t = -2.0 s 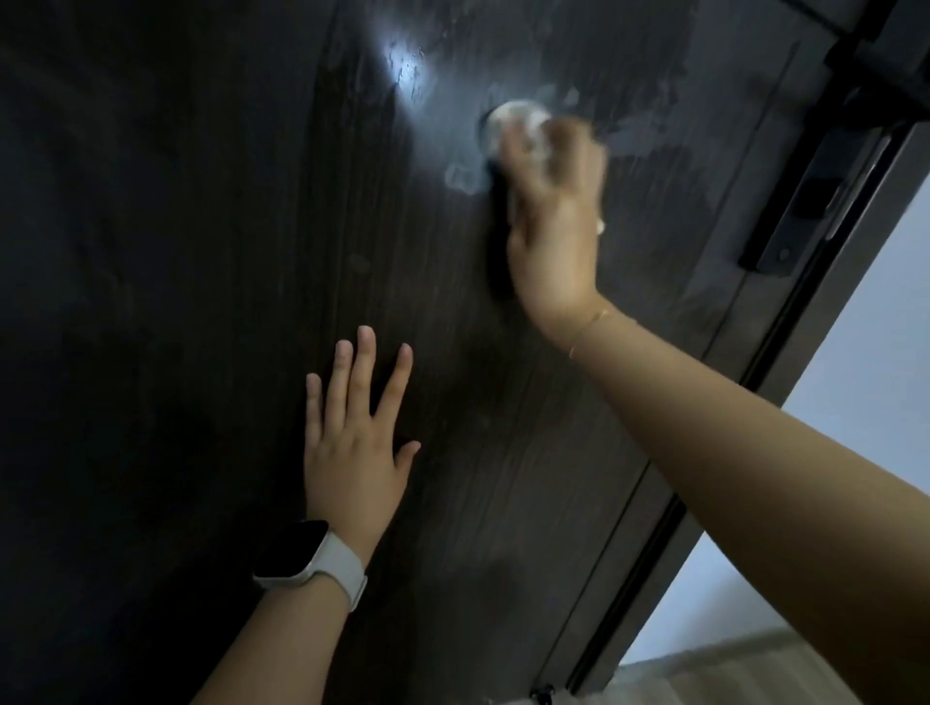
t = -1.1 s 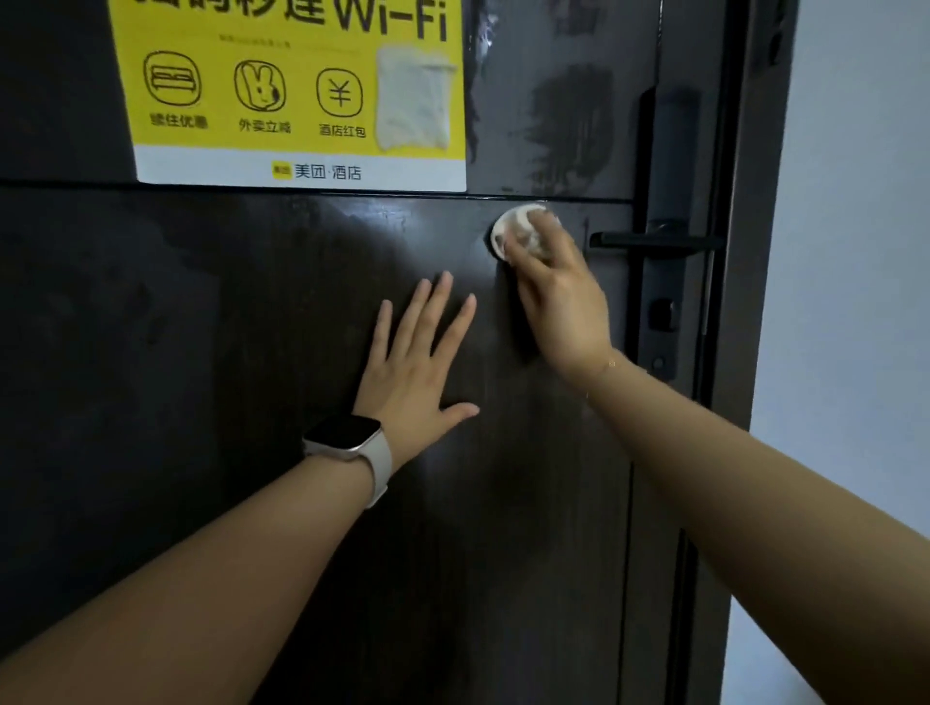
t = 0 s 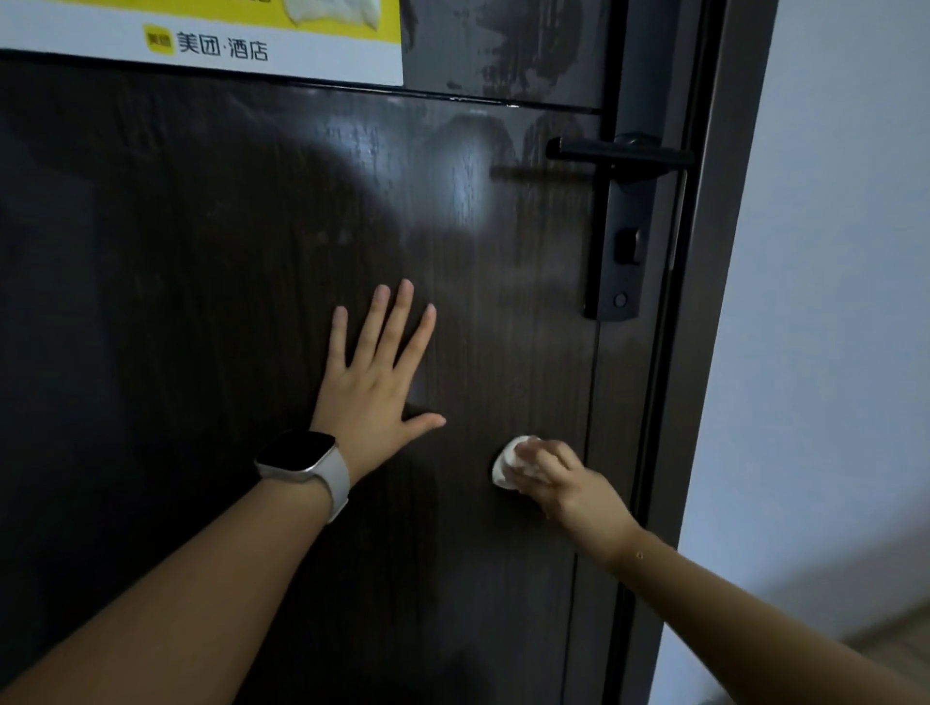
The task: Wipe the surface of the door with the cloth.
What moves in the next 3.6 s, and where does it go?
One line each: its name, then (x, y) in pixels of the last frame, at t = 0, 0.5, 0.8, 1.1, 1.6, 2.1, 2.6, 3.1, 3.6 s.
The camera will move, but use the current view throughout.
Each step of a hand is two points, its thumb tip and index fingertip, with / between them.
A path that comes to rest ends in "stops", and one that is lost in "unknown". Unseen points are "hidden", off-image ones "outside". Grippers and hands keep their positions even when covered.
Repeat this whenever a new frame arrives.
white cleaning cloth: (514, 461) (499, 437) (498, 564) (552, 419) (494, 691) (520, 537) (501, 581) (415, 676) (550, 575)
left hand: (439, 415)/(423, 302) (434, 415)/(420, 314) (417, 516)/(423, 432) (398, 545)/(395, 457) (377, 602)/(378, 519) (335, 664)/(322, 574) (362, 654)/(334, 563) stops
right hand: (531, 497)/(503, 462) (504, 453)/(489, 416) (499, 569)/(479, 564) (569, 425)/(555, 393) (488, 675)/(496, 676) (523, 552)/(516, 528) (507, 584)/(503, 562) (426, 692)/(408, 654) (547, 571)/(550, 569)

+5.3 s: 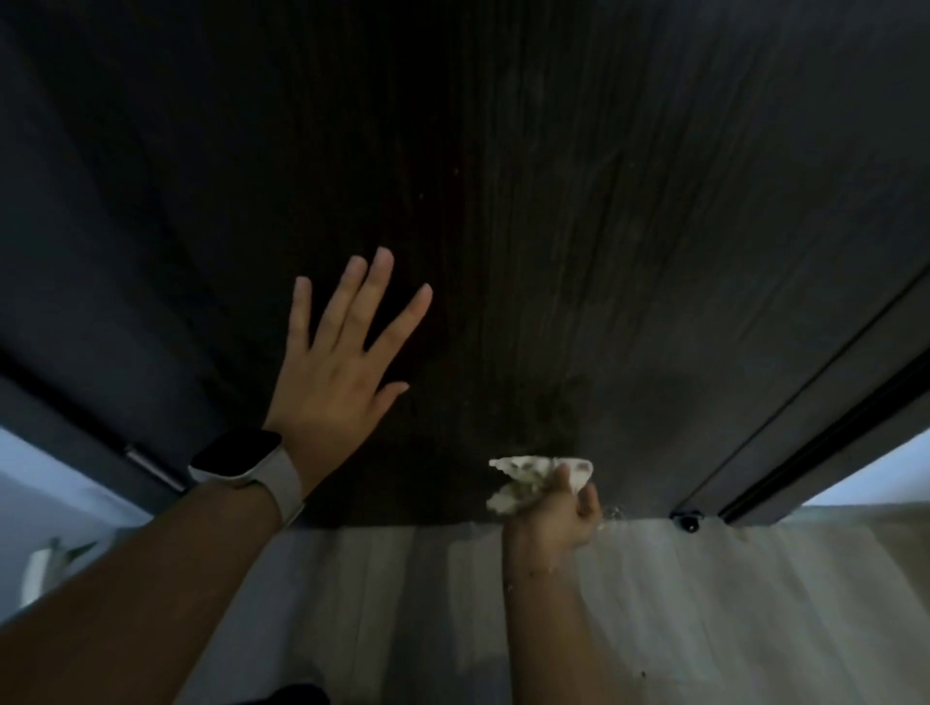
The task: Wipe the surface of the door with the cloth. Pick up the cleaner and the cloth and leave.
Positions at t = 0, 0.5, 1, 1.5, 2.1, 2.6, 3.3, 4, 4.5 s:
white cleaning cloth: (535, 477) (439, 407) (667, 313) (437, 456) (440, 342) (413, 487) (208, 533) (196, 570) outside
teal spray bottle with white trigger head: (58, 574) (58, 574) (58, 574) (58, 574) (58, 574) (58, 574) (84, 617) (68, 642) outside
left hand: (395, 378)/(419, 275) (386, 375)/(417, 273) (393, 380)/(417, 278) (353, 392)/(374, 315) (316, 443)/(334, 356) (304, 445)/(323, 360) (47, 619)/(39, 594) (23, 593)/(34, 610) unknown
right hand: (564, 477)/(570, 463) (425, 407)/(434, 400) (653, 329)/(681, 307) (447, 484)/(424, 451) (460, 366)/(450, 328) (420, 499)/(407, 492) (199, 516)/(205, 497) (190, 558)/(190, 533) outside

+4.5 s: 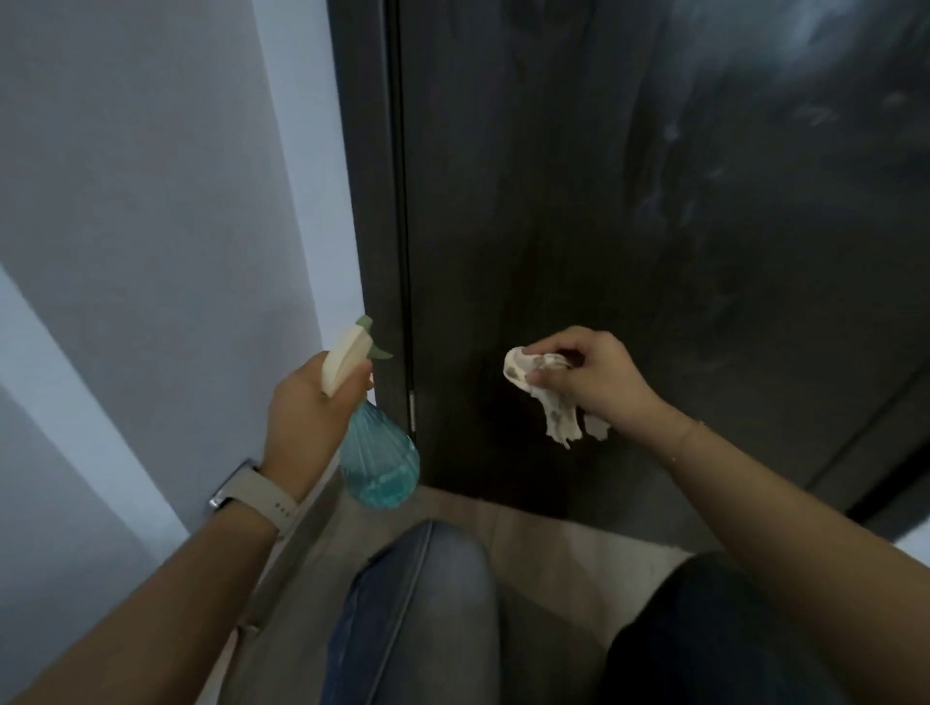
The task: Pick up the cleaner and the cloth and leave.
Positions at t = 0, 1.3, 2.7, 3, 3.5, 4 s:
white cleaning cloth: (549, 390) (212, 23) hidden hidden hidden hidden
teal spray bottle with white trigger head: (373, 436) outside hidden hidden hidden hidden
left hand: (367, 362)/(367, 364) outside unknown
right hand: (525, 374)/(522, 352) (192, 36)/(185, 5) unknown

